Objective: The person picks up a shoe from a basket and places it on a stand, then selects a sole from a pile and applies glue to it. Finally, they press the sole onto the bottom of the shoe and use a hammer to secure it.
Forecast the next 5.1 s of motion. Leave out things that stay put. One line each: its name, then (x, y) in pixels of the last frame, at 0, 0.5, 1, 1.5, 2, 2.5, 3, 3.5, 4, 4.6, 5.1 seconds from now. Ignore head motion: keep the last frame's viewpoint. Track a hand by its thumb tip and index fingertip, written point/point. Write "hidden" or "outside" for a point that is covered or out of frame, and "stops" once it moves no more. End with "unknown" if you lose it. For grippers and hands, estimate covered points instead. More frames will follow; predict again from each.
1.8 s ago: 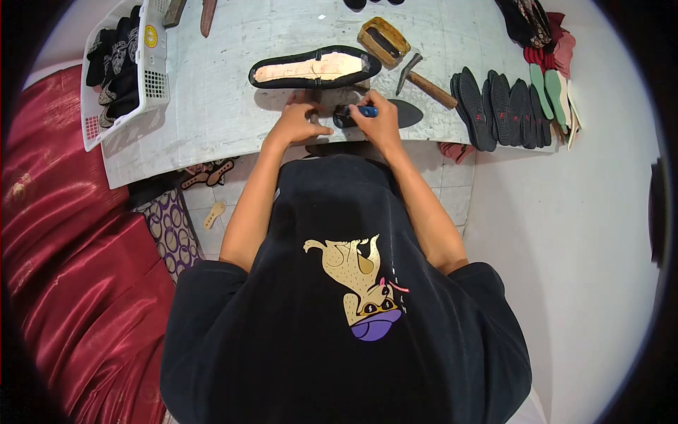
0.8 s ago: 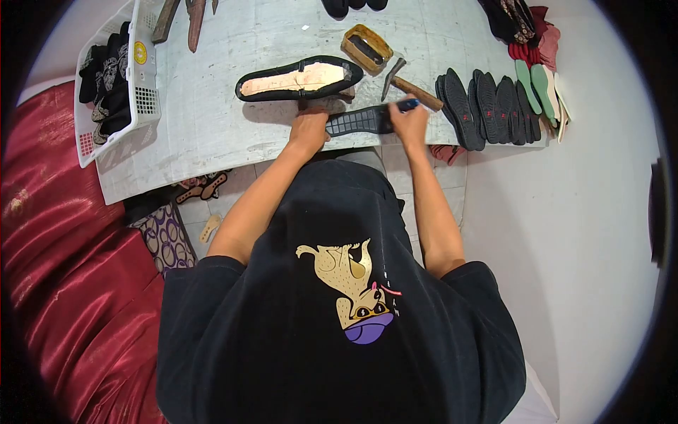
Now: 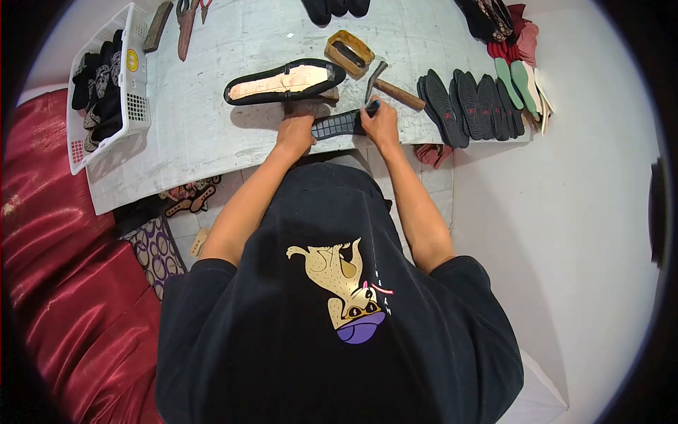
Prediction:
blue-handled glue brush: (371, 110) (375, 125) (382, 125) (382, 126) (412, 115) (407, 116) (392, 110) (380, 125) (380, 130) (360, 127) (367, 121)
right hand: (365, 110)/(371, 104) (369, 123)/(377, 124) (372, 126)/(382, 127) (372, 124)/(381, 125) (400, 112)/(408, 115) (395, 118)/(401, 118) (381, 110)/(390, 112) (379, 120)/(386, 118) (372, 129)/(379, 123) (351, 126)/(357, 117) (361, 122)/(367, 115)

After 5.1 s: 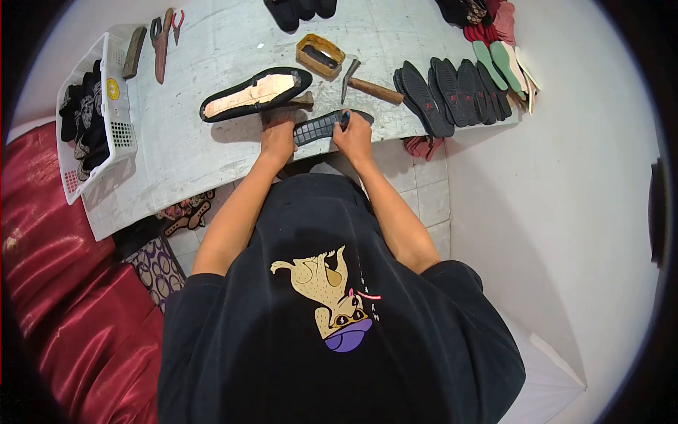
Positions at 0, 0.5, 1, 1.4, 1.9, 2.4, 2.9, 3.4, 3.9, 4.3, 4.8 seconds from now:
blue-handled glue brush: (343, 122) (367, 103) (384, 107) (364, 100) (358, 105) (352, 103) (349, 85) (331, 51) (377, 94) (348, 124) (336, 124)
right hand: (337, 123)/(343, 116) (361, 105)/(368, 103) (375, 105)/(382, 107) (355, 98)/(360, 101) (346, 103)/(355, 107) (340, 106)/(350, 111) (334, 87)/(345, 90) (321, 56)/(331, 55) (363, 90)/(371, 93) (341, 120)/(349, 120) (324, 125)/(334, 126)

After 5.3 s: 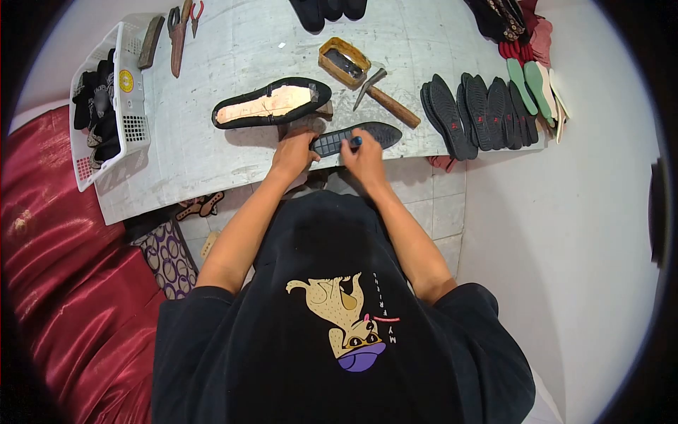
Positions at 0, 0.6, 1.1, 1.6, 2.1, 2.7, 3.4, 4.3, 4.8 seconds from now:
blue-handled glue brush: (354, 144) (354, 120) (350, 121) (353, 127) (335, 136) (341, 136) (330, 146) (376, 142) (376, 134)
left hand: (318, 160)/(315, 137) (316, 158)/(315, 134) (313, 157)/(314, 134) (314, 158)/(308, 138) (313, 156)/(310, 130) (309, 152)/(307, 126) (304, 143)/(312, 132) (314, 144)/(311, 138) (314, 143)/(311, 137)
right hand: (345, 143)/(351, 137) (348, 119)/(351, 112) (345, 117)/(348, 113) (341, 120)/(350, 123) (325, 127)/(337, 136) (325, 129)/(336, 137) (312, 145)/(326, 148) (368, 143)/(375, 136) (364, 137)/(372, 132)

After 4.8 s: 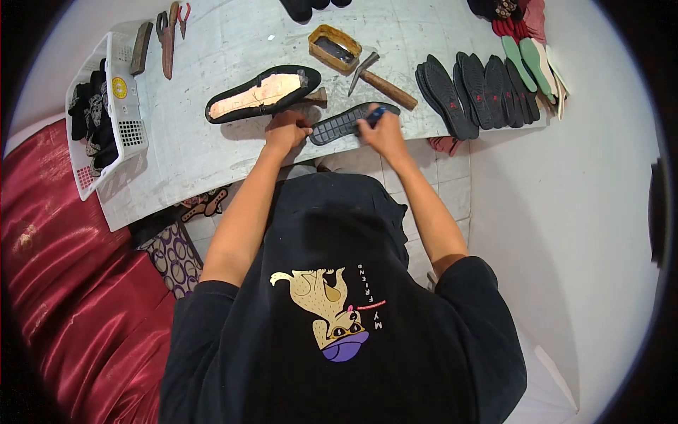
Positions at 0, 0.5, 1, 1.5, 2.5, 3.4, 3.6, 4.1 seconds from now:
blue-handled glue brush: (373, 118) (349, 118) (362, 106) (356, 114) (375, 117) (357, 56) stops
left hand: (310, 131)/(307, 125) (311, 132)/(308, 127) (312, 132)/(309, 126) (312, 131)/(308, 126) (314, 131)/(309, 125) (338, 121)/(339, 107) (325, 137)/(320, 118) (322, 147)/(319, 119)
right hand: (360, 122)/(368, 116) (342, 119)/(344, 107) (352, 109)/(357, 103) (359, 116)/(359, 107) (373, 123)/(376, 115) (397, 76)/(397, 75) (396, 119)/(403, 107) (400, 123)/(404, 110)

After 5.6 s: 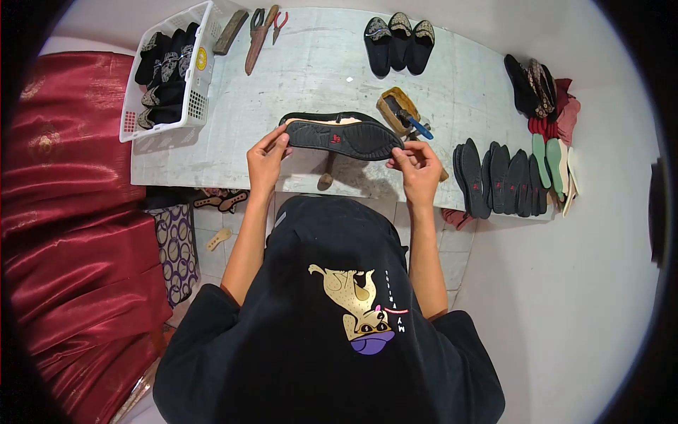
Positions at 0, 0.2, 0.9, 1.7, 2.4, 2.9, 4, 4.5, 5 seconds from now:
black rubber sole: (344, 139) (332, 131) stops
wooden-handled hammer: (422, 154) (422, 154) (422, 154) (422, 154) (422, 154) (414, 152) (445, 137) (397, 150) (384, 171)
black slip-on shoe: (337, 121) (337, 121) (334, 126) (330, 133) stops
left hand: (286, 136)/(284, 127) (279, 130)/(275, 120) (283, 127)/(281, 120) (301, 146)/(296, 101) (365, 145)/(371, 117) (367, 146)/(372, 118) (372, 146)/(375, 119) (345, 162)/(381, 121) (341, 148)/(381, 122)
right hand: (394, 151)/(400, 147) (385, 140)/(389, 137) (378, 134)/(384, 128) (366, 143)/(379, 123) (384, 141)/(387, 130) (412, 160)/(418, 146) (432, 118)/(416, 131) (390, 136)/(385, 129) (375, 157)/(377, 154)

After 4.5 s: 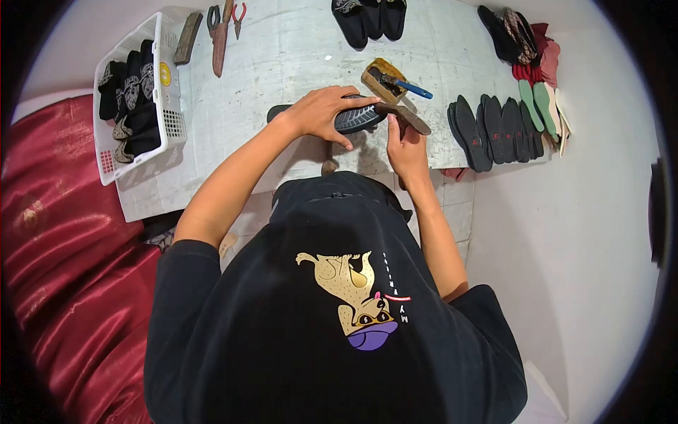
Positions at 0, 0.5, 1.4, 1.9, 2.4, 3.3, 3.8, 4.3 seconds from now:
wooden-handled hammer: (404, 127) (393, 150) (374, 157) (357, 148) (373, 115) (366, 97) (372, 98) (392, 112)
left hand: (350, 148)/(379, 99) (341, 134)/(378, 100) (345, 132)/(378, 99) (344, 136)/(373, 100) (352, 137)/(340, 107) (342, 135)/(338, 96) (354, 130)/(341, 89) (368, 134)/(347, 93)
right hand: (395, 115)/(388, 108) (382, 138)/(382, 134) (361, 136)/(365, 135) (345, 139)/(350, 136) (350, 117)/(365, 130) (353, 98)/(362, 100) (355, 96)/(361, 102) (385, 103)/(381, 102)

